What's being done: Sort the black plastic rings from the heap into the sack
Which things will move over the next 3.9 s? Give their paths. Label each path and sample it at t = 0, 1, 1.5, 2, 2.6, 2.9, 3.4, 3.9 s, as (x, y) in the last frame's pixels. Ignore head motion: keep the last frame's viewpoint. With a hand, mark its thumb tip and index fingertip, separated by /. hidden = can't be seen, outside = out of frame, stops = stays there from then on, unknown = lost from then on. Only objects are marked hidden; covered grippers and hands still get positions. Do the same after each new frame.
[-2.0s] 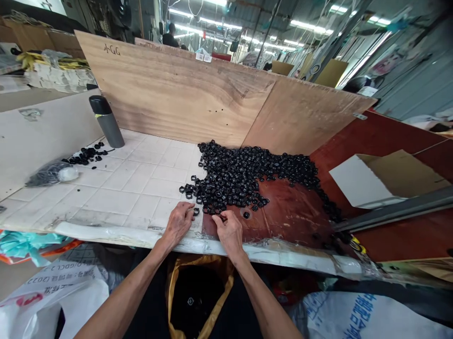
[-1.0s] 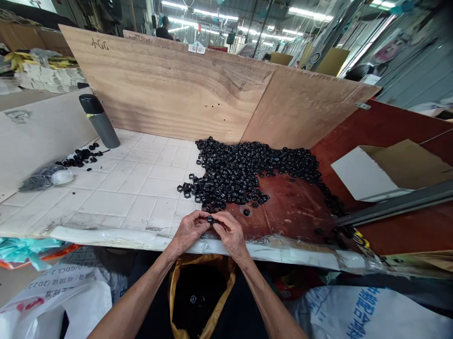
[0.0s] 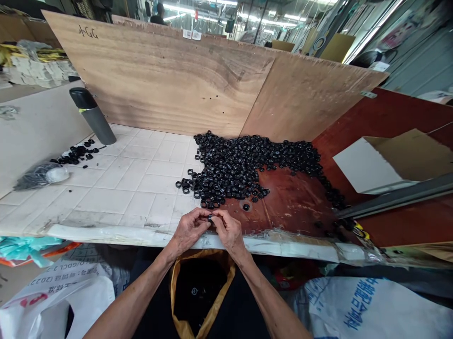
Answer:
black plastic ring: (210, 218) (209, 217) (209, 220) (208, 220) (207, 219) (204, 233) (202, 247) hidden
left hand: (211, 223)/(212, 216) (209, 222)/(209, 216) (209, 224)/(211, 217) (208, 225)/(210, 218) (208, 226)/(209, 220) (202, 238)/(208, 230) (202, 255)/(204, 249) (197, 269)/(207, 259)
right hand: (214, 218)/(212, 215) (214, 220)/(212, 220) (213, 217)/(215, 226) (212, 219)/(212, 223) (211, 221)/(211, 222) (209, 228)/(211, 238) (206, 249)/(206, 252) (206, 250)/(208, 267)

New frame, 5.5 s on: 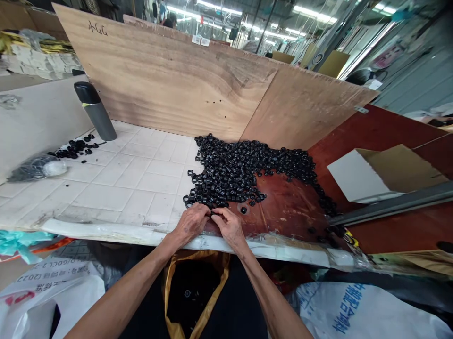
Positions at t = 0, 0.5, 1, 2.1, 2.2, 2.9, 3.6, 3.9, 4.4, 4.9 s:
right hand: (215, 215)/(212, 213) (217, 217)/(212, 211) (216, 217)/(211, 212) (215, 217)/(211, 212) (214, 217)/(213, 209) (213, 213)/(214, 225) (213, 212)/(215, 223) (214, 212)/(213, 217) (211, 213)/(210, 213) (212, 213)/(210, 218)

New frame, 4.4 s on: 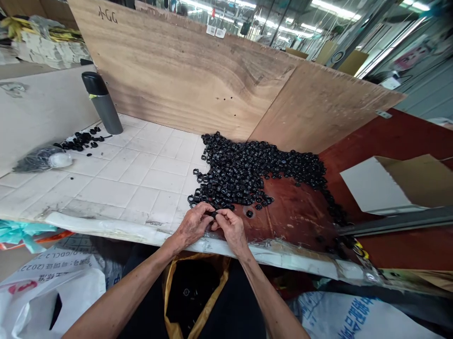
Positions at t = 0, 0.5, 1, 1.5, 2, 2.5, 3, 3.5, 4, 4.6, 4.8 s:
black plastic ring: (213, 214) (213, 214) (213, 214) (213, 239) hidden hidden hidden hidden hidden hidden hidden
black plastic ring: hidden hidden hidden hidden hidden (238, 221) (229, 218) (219, 214) (215, 215) stops
left hand: (210, 217)/(215, 212) (214, 218)/(215, 214) (213, 216)/(212, 211) (207, 242)/(215, 237) (218, 211)/(218, 201) (203, 206)/(207, 205) (209, 218)/(211, 214) (215, 218)/(215, 211) stops
right hand: (216, 215)/(215, 215) (217, 215)/(215, 220) (217, 219)/(215, 221) (217, 237)/(214, 243) (236, 215)/(238, 205) (228, 217)/(225, 215) (227, 220)/(225, 214) (223, 220)/(226, 220) (218, 215)/(217, 218) (219, 216)/(217, 225) (219, 217)/(216, 223)

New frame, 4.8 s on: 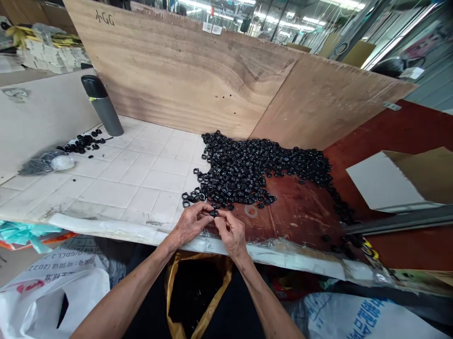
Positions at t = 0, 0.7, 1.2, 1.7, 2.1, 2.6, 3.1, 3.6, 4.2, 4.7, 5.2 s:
black plastic ring: (214, 213) (212, 230) (211, 240) hidden hidden hidden hidden hidden hidden hidden hidden
left hand: (214, 218)/(213, 213) (213, 237)/(214, 231) (212, 244)/(212, 238) (198, 264)/(216, 258) (216, 228)/(217, 222) (214, 218)/(216, 212) (220, 219)/(216, 212) stops
right hand: (219, 216)/(217, 223) (217, 232)/(214, 231) (216, 245)/(213, 240) (212, 254)/(216, 261) (234, 219)/(235, 215) (227, 214)/(224, 207) (223, 217)/(220, 214) stops

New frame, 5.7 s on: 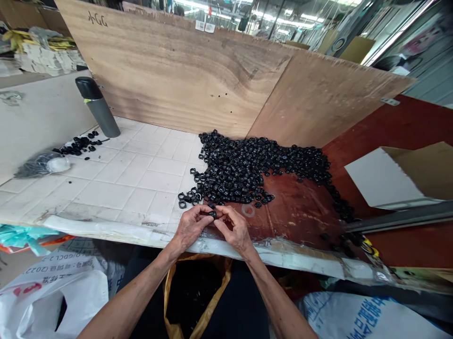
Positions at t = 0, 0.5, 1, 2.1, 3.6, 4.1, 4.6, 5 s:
black plastic ring: (214, 215) (210, 243) hidden hidden hidden hidden hidden hidden
black plastic ring: hidden hidden hidden (212, 212) (211, 214) (211, 213) (211, 213) (211, 235)
left hand: (213, 217)/(212, 213) (208, 246)/(212, 245) (212, 213)/(213, 207) (211, 216)/(208, 208) (211, 218)/(211, 211) (212, 218)/(211, 212) (211, 217)/(210, 211) (207, 241)/(213, 238)
right hand: (217, 220)/(216, 218) (212, 244)/(214, 244) (223, 214)/(223, 207) (216, 215)/(213, 209) (216, 216)/(213, 214) (216, 214)/(213, 206) (215, 218)/(214, 217) (211, 236)/(212, 239)

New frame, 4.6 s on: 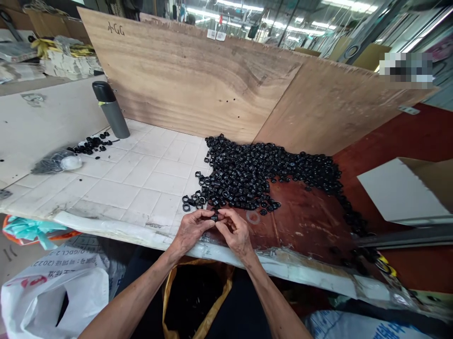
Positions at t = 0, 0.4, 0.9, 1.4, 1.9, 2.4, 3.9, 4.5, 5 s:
black plastic ring: (215, 218) (215, 240) hidden hidden hidden hidden hidden hidden hidden
black plastic ring: hidden (215, 211) (215, 211) (214, 221) (215, 218) (220, 219) (217, 220) (211, 251) (210, 256)
left hand: (215, 222)/(214, 215) (211, 246)/(216, 244) (218, 214)/(217, 208) (213, 223)/(216, 218) (215, 222)/(217, 214) (216, 223)/(219, 216) (215, 222)/(218, 216) (212, 251)/(217, 245) (211, 256)/(214, 250)
right hand: (219, 222)/(218, 222) (215, 241)/(215, 244) (239, 211)/(243, 201) (233, 218)/(230, 209) (230, 221)/(228, 214) (223, 221)/(220, 218) (222, 223)/(220, 228) (220, 243)/(217, 246) (215, 251)/(214, 253)

